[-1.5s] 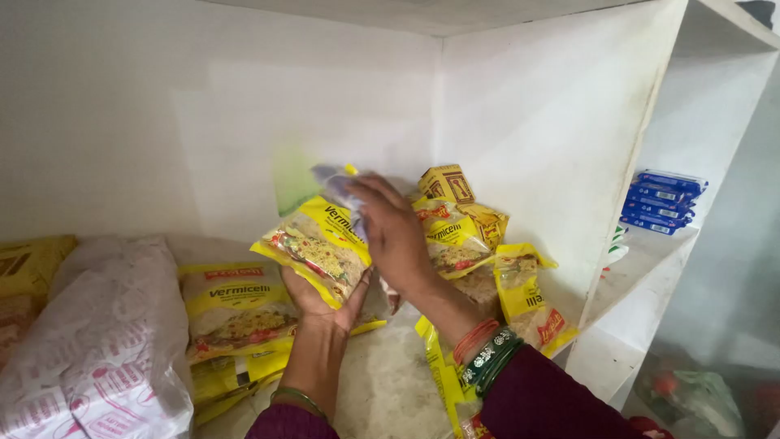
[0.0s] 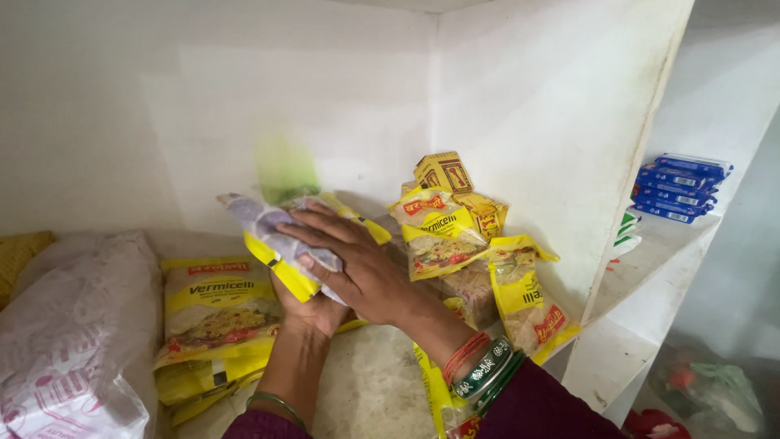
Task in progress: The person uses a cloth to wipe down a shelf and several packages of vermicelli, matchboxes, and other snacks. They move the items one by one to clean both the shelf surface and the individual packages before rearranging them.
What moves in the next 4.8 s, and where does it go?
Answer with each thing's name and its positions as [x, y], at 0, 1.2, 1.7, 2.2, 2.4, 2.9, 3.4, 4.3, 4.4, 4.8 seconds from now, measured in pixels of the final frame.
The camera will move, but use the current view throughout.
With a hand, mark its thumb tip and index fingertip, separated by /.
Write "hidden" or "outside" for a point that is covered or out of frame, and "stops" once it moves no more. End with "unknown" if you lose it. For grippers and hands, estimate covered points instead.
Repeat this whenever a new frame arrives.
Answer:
purple and beige patterned cloth: [280, 234] [275, 259] [278, 244] [329, 206] [275, 251] [306, 227] [319, 203] [333, 215] [309, 238] [351, 208]
yellow vermicelli packet: [311, 248] [324, 248] [318, 250] [295, 255] [318, 253] [297, 262] [305, 256] [301, 260] [296, 263] [305, 255]
left hand: [275, 232]/[310, 207] [272, 243]/[300, 216] [291, 252]/[305, 221] [279, 243]/[315, 218] [279, 243]/[314, 215] [281, 249]/[313, 225] [278, 244]/[326, 225] stops
right hand: [306, 264]/[283, 224] [308, 278]/[266, 242] [279, 293]/[249, 247] [343, 251]/[321, 198] [285, 290]/[245, 259] [316, 271]/[301, 223] [327, 204]/[315, 181] [349, 255]/[349, 210] [317, 298]/[312, 240] [352, 227]/[359, 191]

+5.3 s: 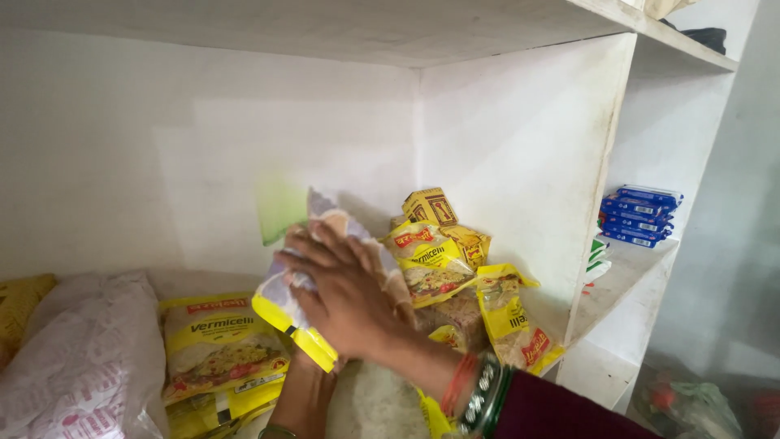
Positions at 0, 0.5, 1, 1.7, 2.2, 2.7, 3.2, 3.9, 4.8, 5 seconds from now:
purple and beige patterned cloth: [329, 250] [339, 256] [317, 249] [414, 233] [419, 235] [419, 238] [421, 236] [423, 241] [426, 236] [428, 224]
yellow vermicelli packet: [305, 307] [303, 315] [312, 306] [309, 292] [327, 273] [335, 330] [324, 325] [316, 319] [310, 321] [310, 321]
yellow vermicelli packet: [441, 390] [441, 390] [441, 390] [441, 390] [441, 390] [441, 390] [441, 390] [441, 390] [472, 404] [467, 383]
left hand: [309, 279]/[341, 258] [314, 291]/[345, 272] [316, 269]/[338, 249] [283, 244]/[313, 237] [335, 225]/[318, 211] [362, 278]/[345, 250] [354, 308]/[334, 279] [395, 359]/[349, 296] [444, 343]/[420, 340] [446, 304]/[429, 314]
right hand: [294, 289]/[283, 257] [278, 295]/[263, 266] [338, 278]/[314, 249] [439, 214]/[435, 216] [443, 214]/[437, 217] [445, 214]/[438, 214] [447, 214]/[440, 213] stops

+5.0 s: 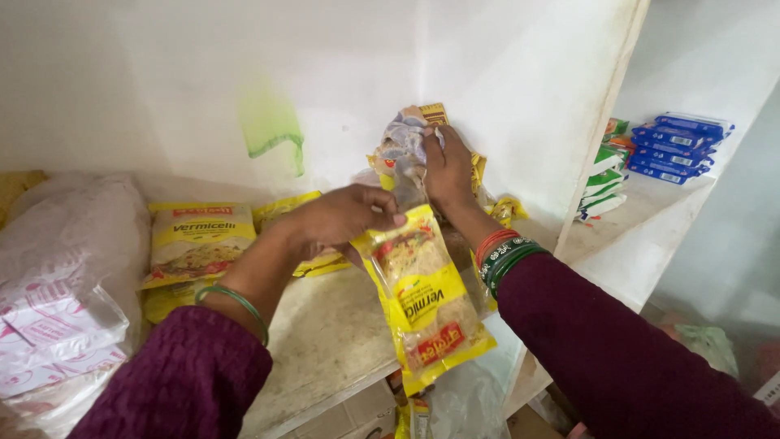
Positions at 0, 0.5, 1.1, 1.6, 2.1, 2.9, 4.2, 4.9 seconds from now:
purple and beige patterned cloth: [408, 144] [411, 152] [408, 149] [356, 107] [308, 129] [265, 151] [249, 155] [249, 161]
yellow vermicelli packet: [420, 296] [333, 137] [330, 149] [320, 157] [289, 172] [288, 166] [298, 169] [291, 176]
left hand: [406, 220]/[391, 230] [270, 126]/[287, 127] [275, 158]/[288, 150] [291, 157]/[309, 137] [267, 161]/[299, 137] [254, 177]/[272, 141] [253, 159]/[297, 134] [254, 169]/[289, 143]
right hand: [431, 131]/[430, 132] [432, 133]/[437, 130] [432, 125]/[427, 138] [333, 117]/[322, 110] [296, 163]/[270, 93] [247, 191]/[238, 147] [248, 200]/[228, 148] [263, 202]/[247, 150]

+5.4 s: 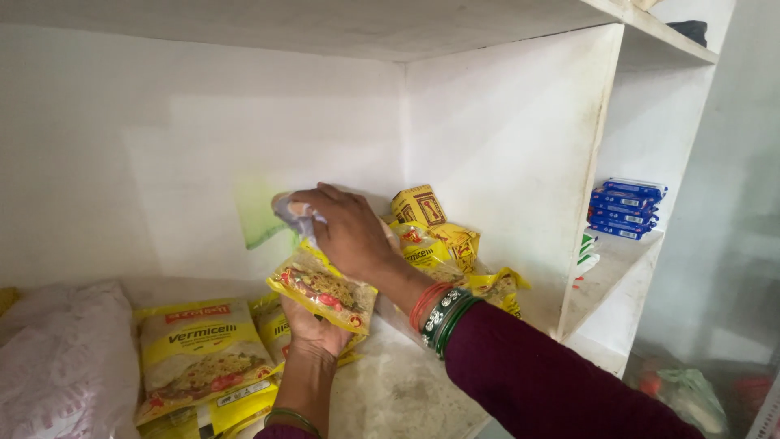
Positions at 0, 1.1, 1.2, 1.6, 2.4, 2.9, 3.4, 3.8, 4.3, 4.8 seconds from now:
purple and beige patterned cloth: [300, 215] [294, 263] [295, 271] [287, 247] [285, 266] [297, 252] [265, 250] [275, 319] [288, 243] [352, 340]
yellow vermicelli packet: [327, 280] [294, 280] [280, 293] [312, 289] [312, 296] [311, 296] [316, 307] [318, 279] [306, 303] [286, 287]
left hand: [289, 263]/[323, 244] [289, 251]/[317, 242] [286, 262]/[312, 243] [294, 260]/[325, 242] [282, 255]/[317, 234] [278, 253]/[313, 232] [274, 249]/[311, 229] [277, 251]/[316, 232] [247, 254]/[287, 234] [227, 255]/[268, 232]
right hand: [316, 220]/[295, 197] [292, 291]/[283, 274] [283, 300]/[281, 283] [276, 276]/[273, 237] [288, 284]/[263, 257] [296, 313]/[277, 272] [306, 243]/[287, 223] [278, 337]/[250, 308] [331, 257]/[319, 227] [398, 302]/[373, 305]

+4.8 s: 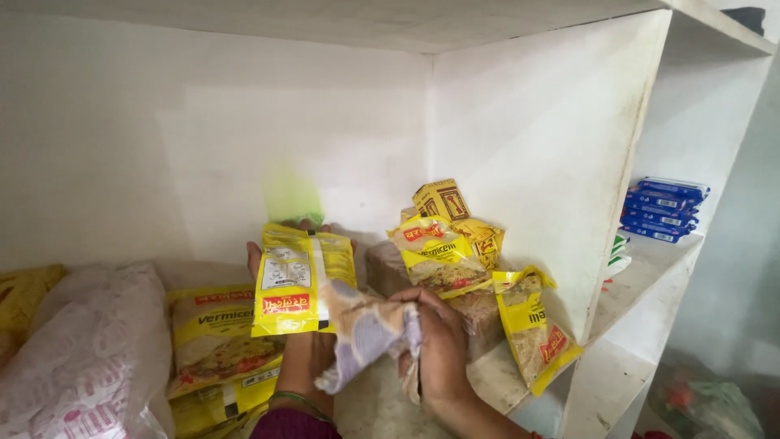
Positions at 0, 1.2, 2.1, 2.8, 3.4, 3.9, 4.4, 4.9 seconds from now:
purple and beige patterned cloth: [369, 337] [362, 342] [466, 220] [421, 219] [351, 224] [348, 224] [346, 195] [291, 285]
yellow vermicelli packet: [305, 280] [318, 323] [303, 323] stops
yellow vermicelli packet: [439, 256] [439, 256] [435, 260] [441, 254] [378, 266] [363, 280] [381, 274] [355, 251]
left hand: [248, 246]/[289, 224] [320, 276]/[315, 273] [418, 262]/[400, 249] [397, 254]/[412, 246] [355, 242]/[378, 221] [325, 240]/[366, 212] [337, 244]/[377, 225] [329, 254]/[361, 238]
right hand: [417, 300]/[392, 302] [378, 329]/[382, 324] [491, 222]/[484, 220] [445, 238]/[439, 207] [360, 263]/[371, 220] [361, 262]/[345, 221] [361, 216]/[348, 186] [300, 300]/[270, 269]

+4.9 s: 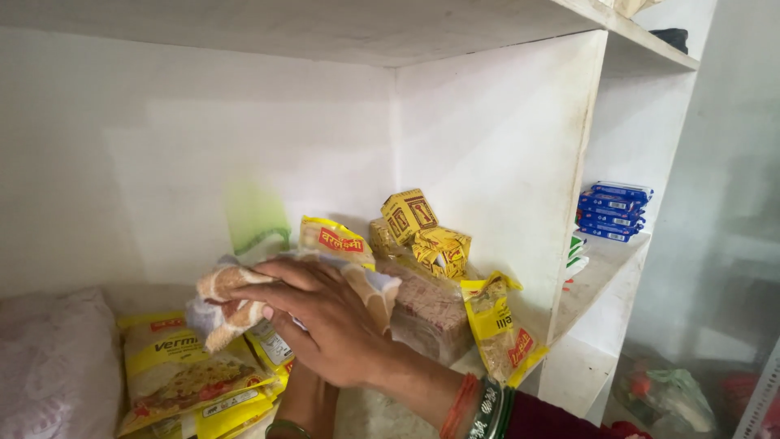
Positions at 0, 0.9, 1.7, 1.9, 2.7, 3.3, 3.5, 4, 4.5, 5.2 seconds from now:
purple and beige patterned cloth: [262, 299] [279, 214] [284, 315] [284, 289] [380, 199] [268, 248] [289, 234] [256, 252] [256, 273] [277, 246]
yellow vermicelli packet: [327, 262] [329, 290] [311, 261] [320, 263] [301, 269] [290, 280] [295, 279] [286, 285] [311, 270] [286, 293]
left hand: [300, 267]/[332, 250] [293, 257]/[326, 232] [276, 264]/[313, 243] [273, 260]/[312, 237] [265, 268]/[302, 241] [277, 259]/[313, 236] [264, 266]/[311, 240] [249, 264]/[296, 235] [271, 264]/[315, 238] [261, 264]/[298, 232]
right hand: [272, 314]/[240, 283] [312, 227]/[300, 195] [348, 350]/[324, 328] [343, 304]/[333, 285] [388, 194]/[394, 174] [299, 238]/[283, 231] [309, 227]/[292, 214] [306, 271]/[282, 247] [270, 313]/[241, 287] [304, 277]/[290, 244]

